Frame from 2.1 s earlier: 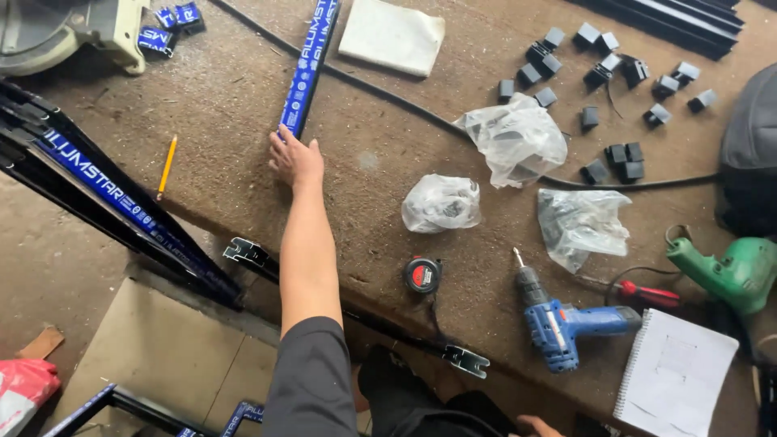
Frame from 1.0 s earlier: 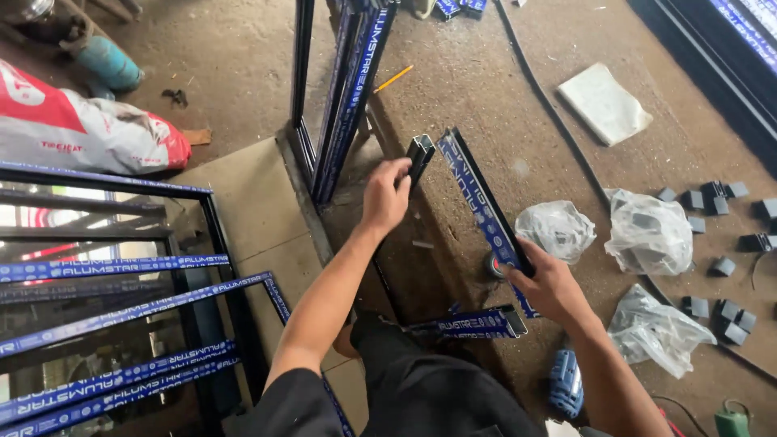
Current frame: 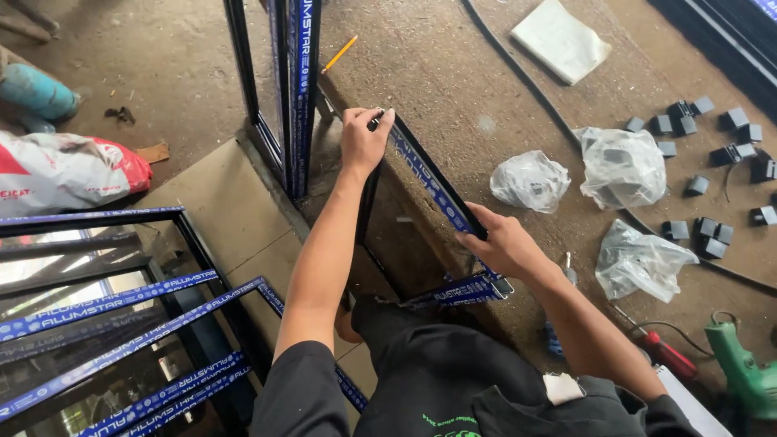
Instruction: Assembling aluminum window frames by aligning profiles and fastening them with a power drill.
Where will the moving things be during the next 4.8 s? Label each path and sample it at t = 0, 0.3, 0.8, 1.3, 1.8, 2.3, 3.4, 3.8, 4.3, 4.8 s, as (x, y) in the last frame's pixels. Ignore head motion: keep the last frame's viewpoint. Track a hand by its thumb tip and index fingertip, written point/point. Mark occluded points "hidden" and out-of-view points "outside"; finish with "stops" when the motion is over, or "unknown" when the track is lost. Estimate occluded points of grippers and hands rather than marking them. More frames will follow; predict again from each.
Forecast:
short black aluminum profile with blue tape: (439, 192) (436, 184) (432, 185) (434, 187) (431, 187) (432, 189) (447, 214) (440, 200) (444, 209) (434, 209)
left hand: (393, 113)/(381, 113) (378, 143)/(375, 146) (488, 305)/(480, 270) (487, 305)/(482, 275) (479, 293)/(479, 269) (387, 103)/(353, 101) (370, 131)/(365, 114) (370, 138)/(369, 118) (389, 122)/(372, 111) (383, 121)/(364, 103)
right hand: (460, 237)/(460, 204) (458, 231)/(460, 201) (454, 231)/(456, 200) (458, 234)/(457, 203) (455, 235)/(456, 202) (460, 242)/(461, 214) (394, 117)/(415, 76) (369, 127)/(401, 77) (439, 183)/(458, 142) (462, 216)/(482, 175)

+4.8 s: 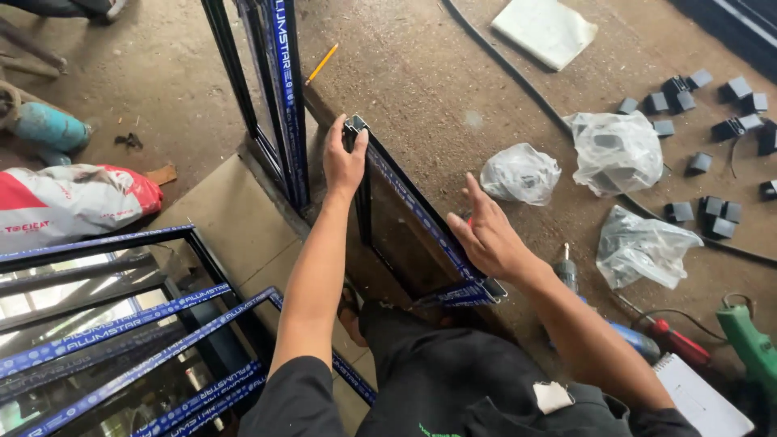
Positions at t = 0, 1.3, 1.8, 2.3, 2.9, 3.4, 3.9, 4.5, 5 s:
black aluminum window frame with blue tape: (407, 237) (401, 219) stops
small black plastic block: (699, 163) (699, 163) (699, 163) (699, 155) (699, 168) (526, 250) (541, 229) stops
small black plastic block: (663, 127) (663, 127) (663, 127) (663, 127) (663, 127) (663, 127) (663, 127) (659, 120) (660, 143)
left hand: (362, 126)/(342, 110) (354, 134)/(355, 124) (358, 294)/(344, 291) unknown
right hand: (442, 218)/(462, 173) (484, 275)/(477, 262) (695, 219)/(725, 209) (686, 162)/(720, 139) (684, 177)/(702, 165) (530, 267)/(525, 240) (534, 237)/(542, 226) (671, 137)/(675, 102) (728, 123)/(757, 100)

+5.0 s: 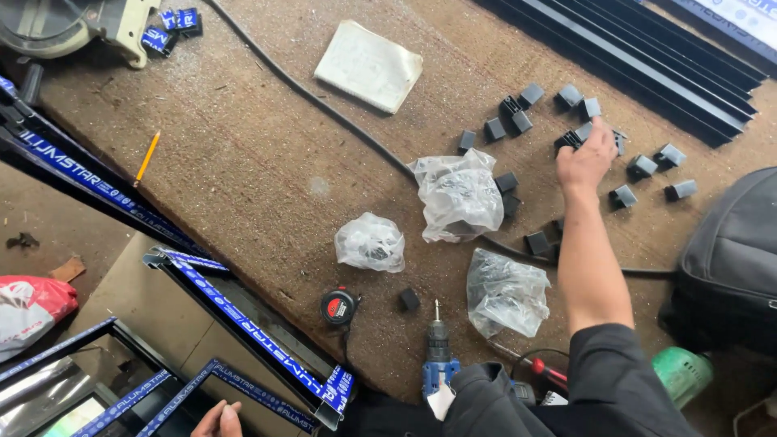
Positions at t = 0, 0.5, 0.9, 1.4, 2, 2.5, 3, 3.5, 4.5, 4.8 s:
small black plastic block: (567, 143) (487, 243) (359, 421) hidden hidden hidden hidden hidden hidden hidden
left hand: (231, 407)/(227, 400) (279, 398)/(270, 384) outside/(352, 419) (320, 431)/(312, 416) (339, 419)/(334, 407) (340, 425)/(335, 412) outside/(313, 429) outside outside outside
right hand: (568, 150)/(588, 123) (496, 238)/(477, 240) (357, 409)/(342, 417) (524, 303)/(528, 293) (519, 313)/(541, 301) (506, 290)/(507, 277) (505, 287)/(511, 285) (532, 279)/(536, 271) (436, 425)/(429, 396) (467, 389)/(465, 359)

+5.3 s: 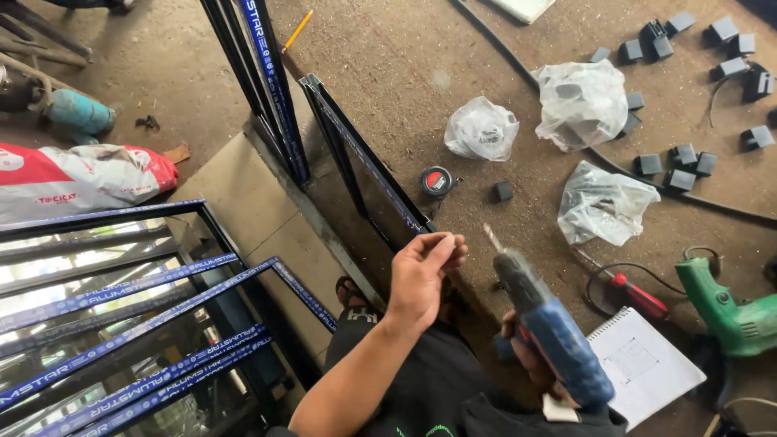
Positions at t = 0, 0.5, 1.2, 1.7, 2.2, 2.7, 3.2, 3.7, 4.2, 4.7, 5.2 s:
short black aluminum profile with blue tape: (374, 158) (374, 158) (374, 158) (374, 158) (374, 158) (361, 169) (330, 190) (317, 193) (336, 178) (337, 181) (293, 214)
black aluminum window frame with blue tape: (370, 188) (370, 188) (370, 188) (370, 188) (370, 188) (358, 193) (343, 209) (337, 213) (348, 203) (351, 199) (325, 226)
blue cordless drill: (556, 334) (557, 362) (506, 359) (496, 344) (494, 327) (481, 333) (451, 354) (436, 356) (476, 338) (493, 343) (443, 370)
small metal screw: (456, 240) (483, 257) (451, 262) (440, 257) hidden hidden hidden hidden hidden hidden hidden
left hand: (450, 242)/(454, 238) (481, 249)/(482, 247) (450, 258)/(455, 261) (439, 253)/(445, 254) (405, 236)/(411, 251) (396, 201)/(405, 217) (363, 237)/(377, 238) (352, 245)/(367, 241) (387, 245)/(389, 234) (386, 247)/(384, 229) (343, 287)/(348, 265)
right hand: (509, 338)/(508, 320) (516, 365)/(509, 333) (494, 349)/(494, 321) (469, 329)/(479, 318) (472, 328)/(479, 302) (477, 323)/(472, 295) (456, 333)/(444, 314) (436, 344)/(432, 318) (449, 341)/(469, 324) (465, 343)/(456, 326) (405, 378)/(404, 369)

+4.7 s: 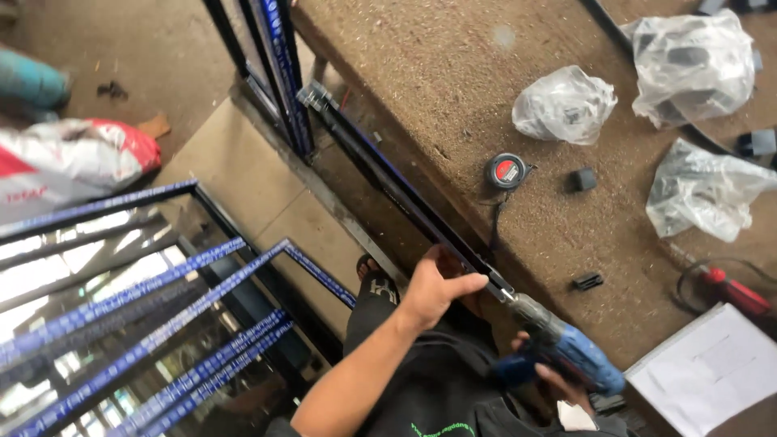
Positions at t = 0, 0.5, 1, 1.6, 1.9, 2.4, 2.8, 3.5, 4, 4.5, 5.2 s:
short black aluminum profile with blue tape: (410, 194) (354, 235) (348, 248) (344, 256) (343, 257) (339, 259) (340, 256) (334, 259) stops
black aluminum window frame with blue tape: (407, 200) (372, 230) (373, 239) (368, 247) (369, 249) (361, 247) (359, 244) (353, 247) (351, 245) (351, 248) (345, 244)
blue cordless drill: (573, 350) (531, 389) (522, 399) (517, 400) (518, 399) (518, 397) (526, 400) (523, 397) (526, 396) (525, 396) (530, 400)
left hand: (484, 278)/(470, 249) (431, 324)/(427, 291) (427, 339)/(411, 301) (417, 340)/(411, 301) (417, 340)/(413, 302) (418, 340)/(410, 299) (421, 344)/(409, 299) (419, 345)/(405, 294) (419, 344)/(407, 298) stops
right hand: (544, 352)/(526, 329) (490, 400)/(487, 389) (477, 410)/(480, 392) (475, 410)/(473, 399) (477, 410)/(475, 392) (480, 411)/(475, 396) (485, 410)/(489, 378) (483, 414)/(479, 389) (485, 413)/(484, 393) (484, 411)/(483, 393) (489, 413)/(490, 385)

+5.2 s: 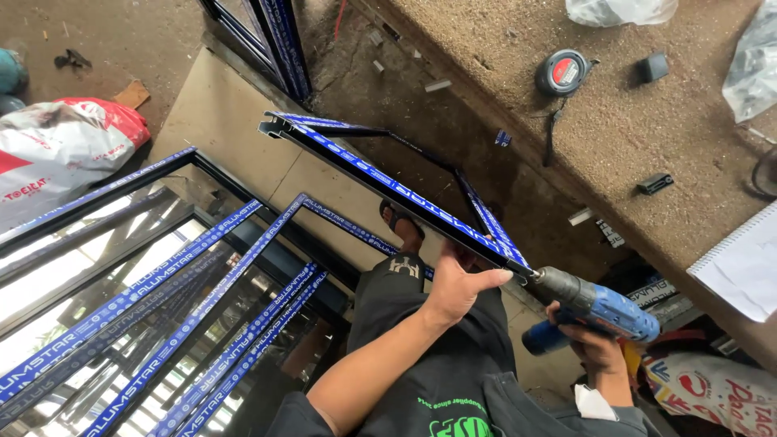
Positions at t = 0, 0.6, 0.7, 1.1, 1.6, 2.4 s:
short black aluminum profile with blue tape: (398, 198) (402, 191) (402, 184) (446, 156) (444, 141) (445, 142)
black aluminum window frame with blue tape: (407, 182) (412, 183) (408, 183) (443, 170) (441, 158) (441, 161)
blue cordless drill: (607, 310) (604, 312) (604, 313) (582, 321) (578, 324) (574, 318)
left hand: (510, 272)/(487, 234) (479, 225)/(495, 230) (480, 222)/(499, 225) (501, 203)/(507, 221) (509, 206)/(512, 218) (506, 198)/(506, 216)
right hand: (565, 327)/(561, 301) (558, 330)/(553, 297) (552, 333)/(547, 306) (574, 300)/(569, 287) (583, 297)/(575, 285) (581, 292)/(573, 278)

